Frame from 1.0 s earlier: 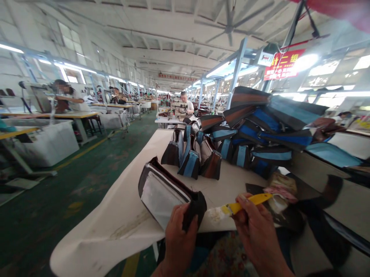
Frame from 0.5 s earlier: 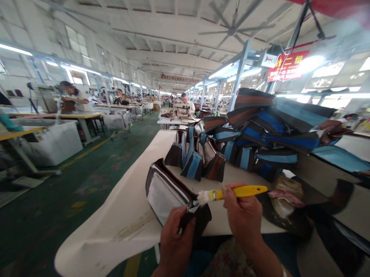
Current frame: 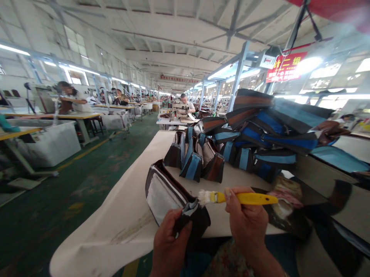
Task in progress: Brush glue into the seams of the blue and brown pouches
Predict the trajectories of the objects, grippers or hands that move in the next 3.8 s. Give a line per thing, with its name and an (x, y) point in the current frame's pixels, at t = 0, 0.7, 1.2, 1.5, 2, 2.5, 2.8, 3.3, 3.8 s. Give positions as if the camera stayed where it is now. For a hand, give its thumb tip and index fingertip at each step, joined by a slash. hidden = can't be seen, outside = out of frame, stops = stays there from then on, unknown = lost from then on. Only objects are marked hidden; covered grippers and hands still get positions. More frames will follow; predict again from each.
blue and brown pouch with white lining: (175, 200) (174, 201) (171, 203) (173, 205) (173, 202) (171, 203) (170, 205) (163, 209) (150, 222)
yellow-handled glue brush: (237, 199) (233, 220) (225, 226) (229, 222) (258, 225) (220, 238) (207, 232) (243, 217) (223, 223)
left hand: (189, 224)/(187, 214) (190, 223)/(187, 213) (192, 228)/(190, 220) (199, 238)/(193, 227) (199, 229)/(205, 226) (199, 230)/(203, 233) (202, 231)/(204, 238) (148, 238)/(155, 233) (140, 267)/(122, 253)
right hand: (226, 190)/(227, 195) (220, 209)/(218, 208) (206, 218)/(203, 216) (212, 215)/(211, 212) (239, 216)/(238, 217) (209, 228)/(209, 236) (201, 225)/(201, 231) (228, 215)/(227, 211) (212, 221)/(213, 219)

